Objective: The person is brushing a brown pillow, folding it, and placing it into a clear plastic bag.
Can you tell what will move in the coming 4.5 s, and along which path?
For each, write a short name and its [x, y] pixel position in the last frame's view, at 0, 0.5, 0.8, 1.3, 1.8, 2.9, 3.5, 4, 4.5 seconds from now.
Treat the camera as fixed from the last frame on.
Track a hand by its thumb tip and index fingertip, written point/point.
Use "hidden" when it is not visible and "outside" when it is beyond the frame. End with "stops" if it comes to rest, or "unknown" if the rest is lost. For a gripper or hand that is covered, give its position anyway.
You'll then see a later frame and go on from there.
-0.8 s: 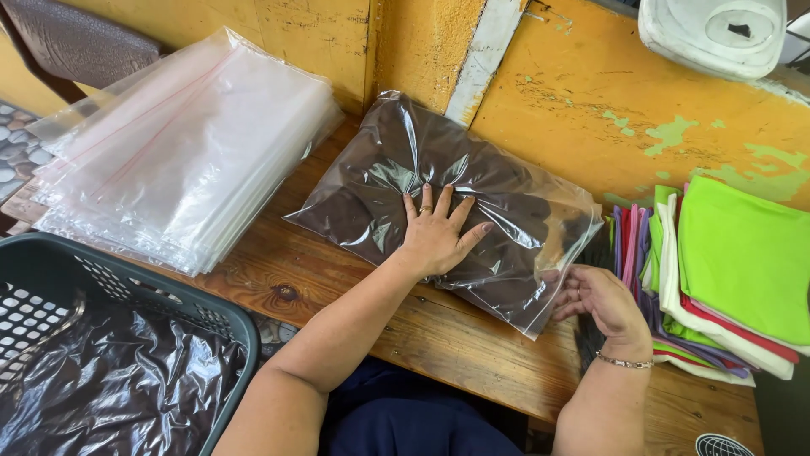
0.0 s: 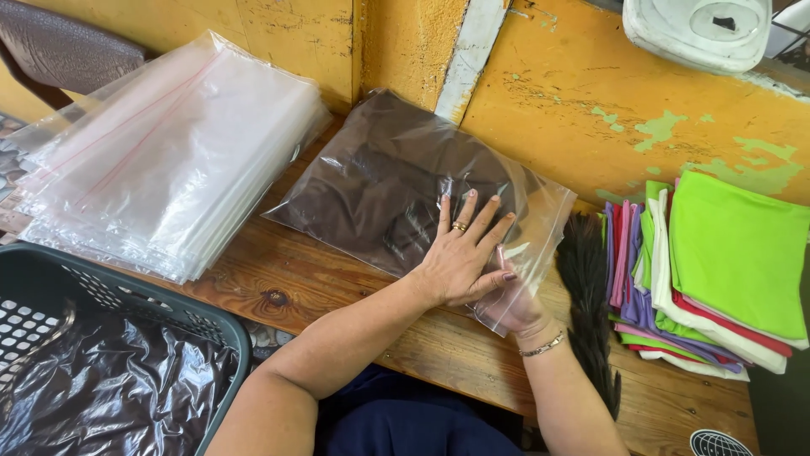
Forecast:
brown pillow in clear plastic bag: [420, 206] [420, 209] [422, 211] [422, 227] [425, 229] [424, 230] [448, 280] [441, 272] [442, 267]
left hand: [513, 276]/[510, 213] [507, 277]/[502, 233] [518, 295]/[506, 246] [509, 299]/[512, 241] [518, 312]/[513, 255] [516, 275]/[503, 232] [470, 213]/[446, 170] [474, 236]/[453, 190] [471, 234]/[450, 190]
right hand: [493, 248]/[467, 248] [559, 248]/[539, 245] [584, 258]/[560, 249] [510, 245]/[525, 227] [530, 230]/[535, 208] [520, 268]/[521, 259] [579, 288]/[614, 275] [483, 257]/[517, 227] [478, 253]/[511, 222]

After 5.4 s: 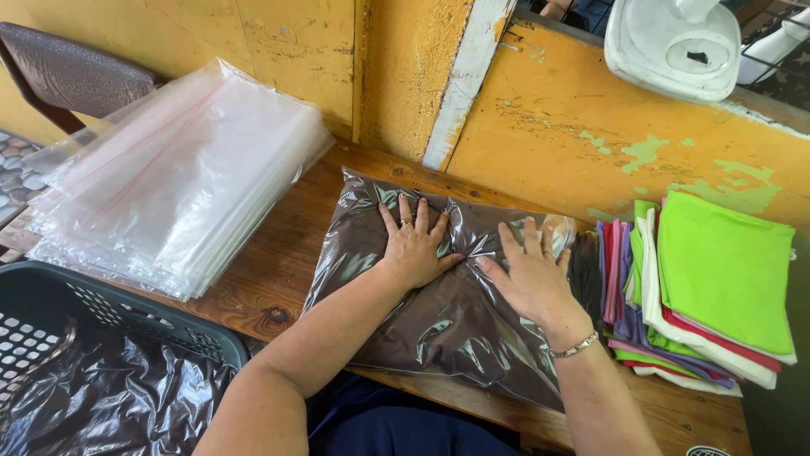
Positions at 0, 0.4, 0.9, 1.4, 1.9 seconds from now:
left hand: [462, 257]/[446, 214] [460, 257]/[446, 213] [463, 249]/[447, 207] [458, 237]/[447, 203] [411, 215]/[398, 184]
right hand: [478, 258]/[501, 231] [455, 250]/[480, 216] [464, 243]/[481, 215] stops

